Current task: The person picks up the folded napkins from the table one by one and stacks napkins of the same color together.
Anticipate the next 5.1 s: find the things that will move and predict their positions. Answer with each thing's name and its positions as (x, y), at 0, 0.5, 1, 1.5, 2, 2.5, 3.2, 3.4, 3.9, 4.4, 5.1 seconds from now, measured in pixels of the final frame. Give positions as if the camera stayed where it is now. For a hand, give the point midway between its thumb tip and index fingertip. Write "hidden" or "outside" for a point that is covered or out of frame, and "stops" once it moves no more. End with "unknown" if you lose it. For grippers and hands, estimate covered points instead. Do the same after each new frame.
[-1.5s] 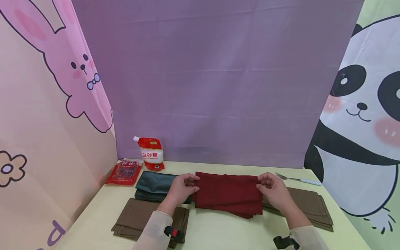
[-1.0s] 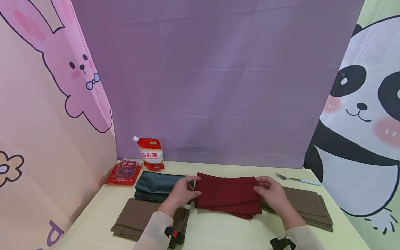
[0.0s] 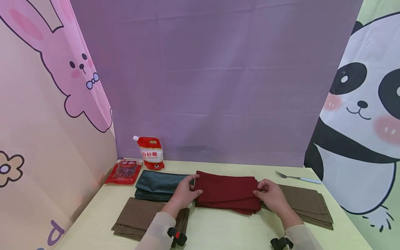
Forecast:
left hand: (208, 180) (209, 182) (209, 183) (208, 186) (208, 187) (208, 186) (207, 175) (203, 174) (193, 178) (180, 186) (163, 186)
right hand: (261, 188) (260, 185) (259, 186) (261, 186) (261, 186) (261, 186) (260, 181) (256, 180) (242, 181) (227, 186) (212, 189)

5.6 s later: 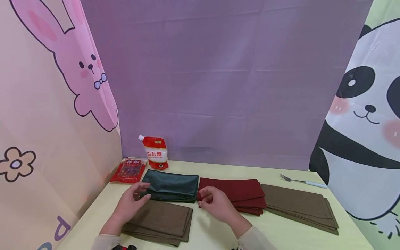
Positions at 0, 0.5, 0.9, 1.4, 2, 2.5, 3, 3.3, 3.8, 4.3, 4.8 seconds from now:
left hand: (160, 187) (157, 189) (152, 190) (149, 194) (147, 196) (148, 198) (148, 199) (147, 199) (146, 198) (146, 197) (148, 194)
right hand: (207, 195) (200, 203) (197, 206) (195, 208) (194, 209) (193, 210) (194, 211) (194, 212) (194, 212) (195, 211) (198, 209)

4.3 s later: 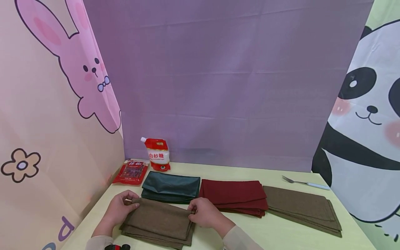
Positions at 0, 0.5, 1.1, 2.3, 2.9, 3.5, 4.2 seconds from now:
brown folded napkin: (159, 221) (160, 219) (164, 217) (170, 210) (177, 205) (191, 201) (207, 195)
left hand: (148, 198) (150, 195) (149, 194) (151, 190) (156, 187) (168, 185) (182, 180)
right hand: (197, 212) (199, 210) (203, 206) (209, 198) (216, 193) (229, 189) (245, 183)

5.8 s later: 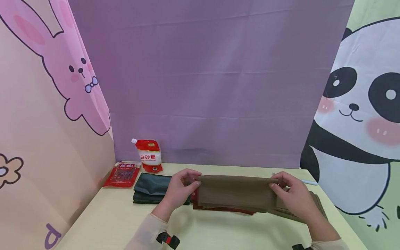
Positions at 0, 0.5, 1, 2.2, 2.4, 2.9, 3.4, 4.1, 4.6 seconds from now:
brown folded napkin: (236, 193) (248, 195) (254, 198) (271, 201) (274, 202) (280, 202) (285, 202) (289, 200) (291, 199)
left hand: (208, 176) (219, 179) (226, 181) (243, 188) (246, 188) (251, 191) (256, 190) (261, 192) (265, 196)
right hand: (275, 180) (286, 184) (294, 188) (309, 191) (312, 192) (318, 194) (323, 194) (324, 189) (326, 186)

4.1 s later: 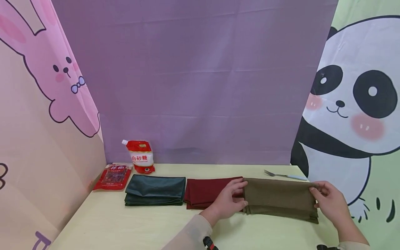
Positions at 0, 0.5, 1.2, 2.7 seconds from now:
left hand: (253, 189) (257, 193) (265, 203) (266, 206)

